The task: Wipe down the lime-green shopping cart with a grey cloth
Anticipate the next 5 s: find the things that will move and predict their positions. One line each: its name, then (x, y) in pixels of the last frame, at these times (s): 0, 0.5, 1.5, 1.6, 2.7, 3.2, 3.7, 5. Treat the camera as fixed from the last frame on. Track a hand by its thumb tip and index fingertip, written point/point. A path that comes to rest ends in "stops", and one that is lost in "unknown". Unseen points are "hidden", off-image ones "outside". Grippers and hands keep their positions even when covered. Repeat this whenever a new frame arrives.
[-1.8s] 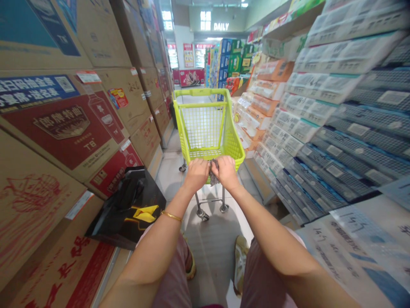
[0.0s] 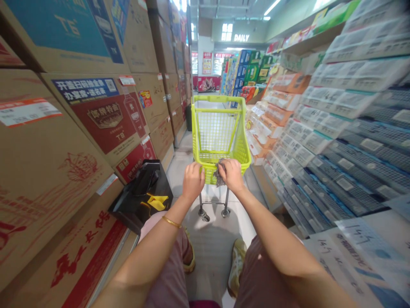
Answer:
grey cloth: (220, 174) (217, 173) (211, 181) (211, 181) (210, 181) (211, 175) (214, 177) (212, 174)
left hand: (203, 170)/(203, 167) (204, 175)/(206, 174) (207, 173)/(206, 177) (207, 173)/(206, 177) (207, 173)/(206, 175) (205, 175)/(207, 175) (209, 173)/(209, 175) (204, 173)/(204, 174)
right hand: (219, 167)/(219, 165) (216, 171)/(217, 165) (210, 186)/(207, 185) (210, 185)/(207, 185) (210, 185)/(209, 183) (212, 179)/(209, 177) (213, 180)/(211, 178) (212, 173)/(211, 169)

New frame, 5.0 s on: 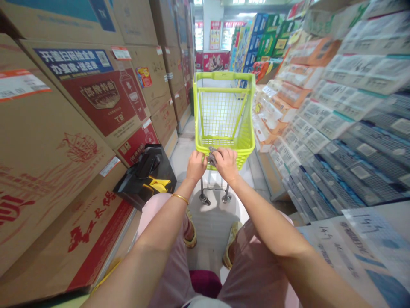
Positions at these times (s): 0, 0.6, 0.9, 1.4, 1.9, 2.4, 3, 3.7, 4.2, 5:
grey cloth: (212, 158) (208, 158) (209, 157) (210, 160) (217, 157) (217, 158) (212, 153) (211, 169) (212, 156) (213, 159)
right hand: (212, 157)/(211, 153) (210, 159)/(207, 155) (209, 161)/(208, 157) (213, 163)/(211, 157) (219, 160)/(215, 155) (220, 163)/(215, 159) (213, 158)/(212, 153) (213, 171)/(212, 171) (215, 158)/(213, 154) (215, 160)/(214, 157)

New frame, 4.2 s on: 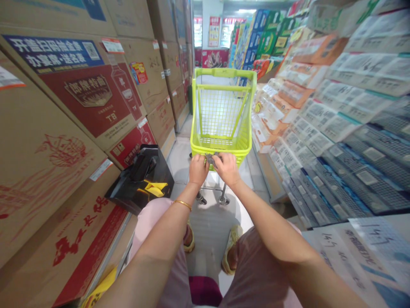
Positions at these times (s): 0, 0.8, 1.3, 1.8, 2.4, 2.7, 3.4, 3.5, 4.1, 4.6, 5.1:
grey cloth: (211, 159) (213, 162) (213, 169) (213, 156) (212, 171) (212, 159) (212, 172) (213, 171) (213, 154) (206, 168) (214, 154)
right hand: (215, 162)/(213, 157) (215, 164)/(214, 160) (214, 172)/(214, 169) (216, 158)/(216, 153) (214, 174)/(212, 171) (216, 161)/(214, 156) (214, 174)/(212, 170) (215, 174)/(213, 170) (216, 156)/(215, 151) (210, 171)/(207, 169) (216, 158)/(215, 152)

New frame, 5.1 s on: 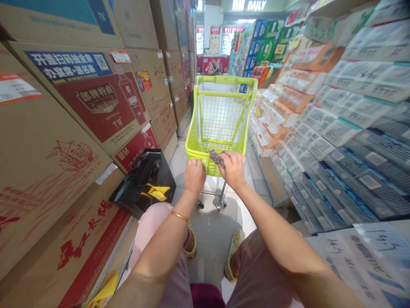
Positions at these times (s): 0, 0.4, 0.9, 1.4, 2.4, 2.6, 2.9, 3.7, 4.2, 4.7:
grey cloth: (217, 158) (221, 156) (218, 165) (210, 174) (216, 171) (214, 175) (218, 161) (216, 170) (215, 163) (213, 179)
left hand: (202, 164)/(202, 167) (216, 166)/(216, 169) (215, 165)/(215, 168) (207, 165)/(208, 168) (210, 165)/(211, 168) stops
right hand: (218, 162)/(218, 156) (223, 159)/(222, 153) (220, 167)/(218, 163) (211, 175)/(209, 173) (217, 176)/(214, 172) (216, 179)/(213, 176) (222, 163)/(220, 158) (218, 171)/(216, 167) (220, 166)/(218, 162) (215, 180)/(213, 179)

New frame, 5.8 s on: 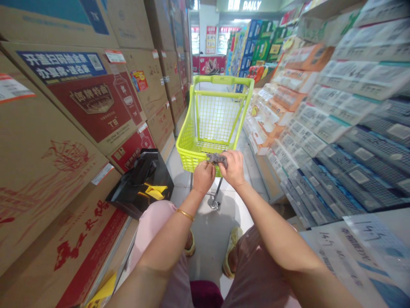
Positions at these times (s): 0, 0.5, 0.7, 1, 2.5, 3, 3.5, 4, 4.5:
grey cloth: (218, 159) (216, 166) (215, 177) (216, 171) (217, 158) (216, 170) (217, 156) (214, 151) (207, 147)
left hand: (213, 166)/(213, 169) (212, 168)/(214, 168) (213, 165)/(213, 165) (212, 164)/(211, 167) (210, 165)/(212, 166) (210, 163)/(212, 165) (204, 156)/(205, 156) (202, 151)/(201, 158) (205, 151)/(204, 157)
right hand: (220, 161)/(219, 155) (220, 167)/(218, 164) (217, 178)/(215, 175) (217, 173)/(214, 170) (222, 159)/(219, 154) (219, 172)/(216, 169) (223, 159)/(220, 152) (216, 154)/(217, 153) (208, 152)/(210, 151)

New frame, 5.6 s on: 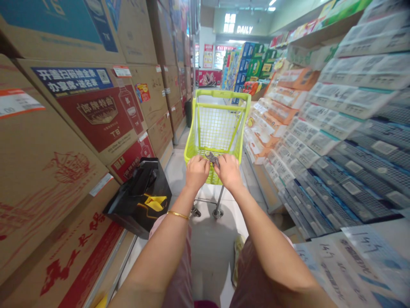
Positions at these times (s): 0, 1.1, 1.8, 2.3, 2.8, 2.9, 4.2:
grey cloth: (213, 159) (218, 160) (206, 161) (234, 159) (204, 160) (209, 160) (226, 161)
left hand: (208, 162)/(207, 167) (206, 162)/(205, 165) (202, 163)/(202, 166) (204, 162)/(204, 164) (201, 163)/(202, 166) (203, 162)/(203, 165) (217, 167)/(216, 168)
right hand: (215, 165)/(216, 162) (221, 166)/(222, 162) (205, 167)/(206, 161) (235, 163)/(237, 163) (205, 166)/(206, 161) (212, 166)/(213, 162) (228, 166)/(230, 166)

